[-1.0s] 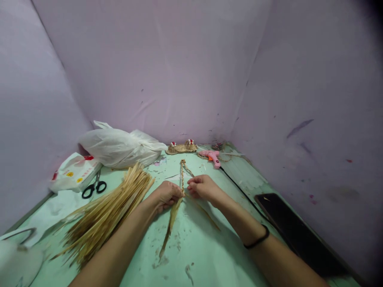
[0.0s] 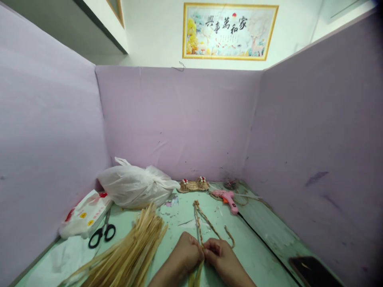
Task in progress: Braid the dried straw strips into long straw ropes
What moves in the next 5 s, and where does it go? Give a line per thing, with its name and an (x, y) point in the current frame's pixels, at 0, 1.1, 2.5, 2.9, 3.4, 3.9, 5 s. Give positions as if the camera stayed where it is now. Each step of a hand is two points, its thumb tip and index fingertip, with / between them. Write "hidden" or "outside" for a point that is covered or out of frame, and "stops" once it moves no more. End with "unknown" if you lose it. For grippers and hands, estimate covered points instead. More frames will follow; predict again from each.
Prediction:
left hand: (200, 259)/(200, 256) (200, 258)/(201, 263) (200, 259)/(202, 265) (201, 256)/(201, 261) (201, 262)/(200, 262) outside/(219, 280) (205, 262)/(202, 264)

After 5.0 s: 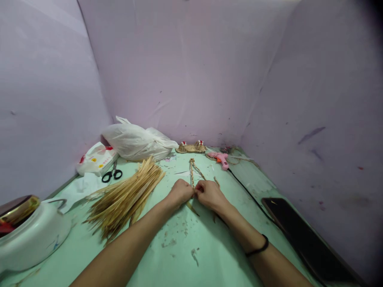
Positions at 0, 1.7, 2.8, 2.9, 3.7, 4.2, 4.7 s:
right hand: (198, 192)/(196, 194) (196, 194)/(197, 194) (195, 203)/(194, 205) (193, 199)/(195, 204) (195, 195)/(194, 194) (193, 192)/(194, 194) (197, 197)/(195, 198)

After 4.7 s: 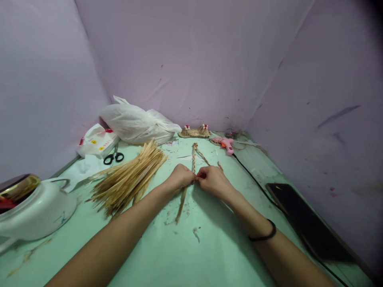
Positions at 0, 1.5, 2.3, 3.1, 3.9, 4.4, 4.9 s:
left hand: (195, 181)/(192, 180) (197, 192)/(198, 188) (192, 181)/(189, 179) (192, 180)/(190, 180) (195, 188)/(195, 188) (194, 182)/(193, 183) (194, 183)/(192, 185)

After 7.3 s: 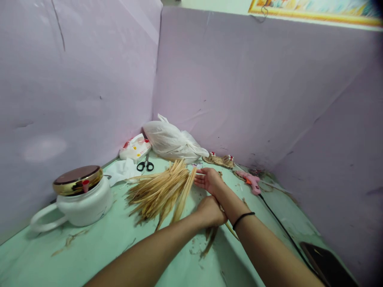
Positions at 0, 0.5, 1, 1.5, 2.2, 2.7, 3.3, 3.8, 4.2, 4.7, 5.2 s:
dried straw strip: (184, 195) (187, 198) (191, 188) (264, 257) (270, 267) (265, 276) (266, 284) (268, 286) (271, 281) (268, 261) outside
right hand: (199, 172)/(196, 172) (195, 182)/(192, 176) (208, 165)/(206, 162) (233, 215)/(229, 214) (230, 218)/(230, 218) (227, 216)/(228, 217) (228, 217)/(229, 217) (231, 219)/(230, 216) (229, 217)/(230, 216) (231, 216)/(232, 220) (230, 214)/(230, 213)

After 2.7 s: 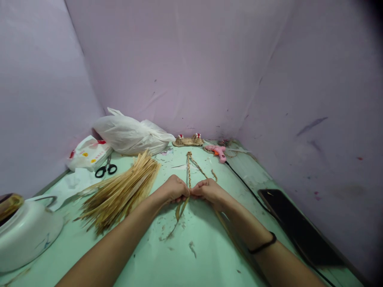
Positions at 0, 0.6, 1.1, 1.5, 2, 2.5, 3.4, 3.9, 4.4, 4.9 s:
dried straw strip: (229, 233) (230, 239) (231, 240) (233, 235) (230, 220) (241, 238) (191, 246) (176, 248) (164, 256) (166, 244)
left hand: (188, 195)/(188, 197) (184, 196)/(185, 198) (200, 206)/(201, 206) (191, 195)/(194, 196) (189, 195)/(188, 197) (190, 192)/(191, 193) (193, 193)/(196, 195) (183, 195)/(184, 199) (199, 202)/(198, 203) (192, 197)/(193, 199)

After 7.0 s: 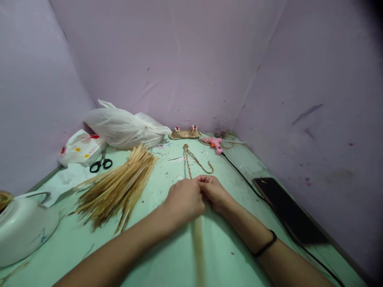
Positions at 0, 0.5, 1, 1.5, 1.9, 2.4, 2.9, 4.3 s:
dried straw strip: (198, 242) (226, 236) (227, 236) (229, 238) (229, 240) (231, 249) (238, 240) (227, 242)
right hand: (192, 185)/(194, 185) (190, 183)/(194, 186) (193, 188)/(192, 185) (196, 190)/(195, 188) (197, 190)/(198, 191) (197, 195)/(195, 200) (193, 187)/(195, 189) (193, 188)/(194, 190)

